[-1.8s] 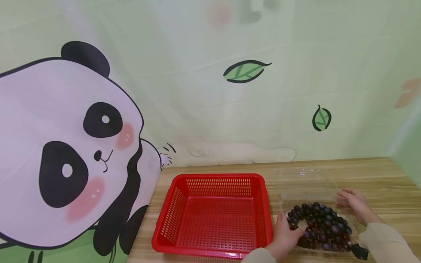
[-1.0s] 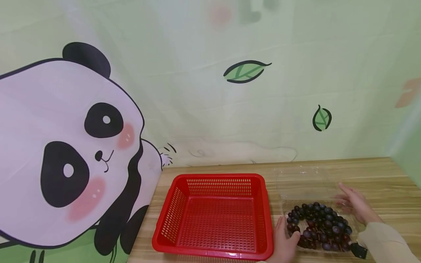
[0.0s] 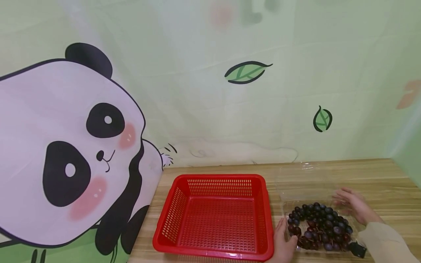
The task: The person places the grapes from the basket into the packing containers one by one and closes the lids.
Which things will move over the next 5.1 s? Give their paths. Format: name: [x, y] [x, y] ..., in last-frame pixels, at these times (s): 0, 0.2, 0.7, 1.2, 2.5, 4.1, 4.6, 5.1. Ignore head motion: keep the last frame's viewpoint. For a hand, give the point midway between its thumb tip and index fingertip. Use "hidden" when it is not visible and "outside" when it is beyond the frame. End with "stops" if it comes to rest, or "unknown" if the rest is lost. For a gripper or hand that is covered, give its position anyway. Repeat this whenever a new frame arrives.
clear plastic clamshell container: [316, 211] [316, 208] [316, 207] [316, 208] [323, 221] stops
left hand: [284, 218] [284, 218] [283, 218] [284, 219] [281, 215] [281, 222] [282, 227] [283, 228]
right hand: [326, 185] [327, 184] [326, 182] [327, 182] [333, 188] [344, 213] unknown

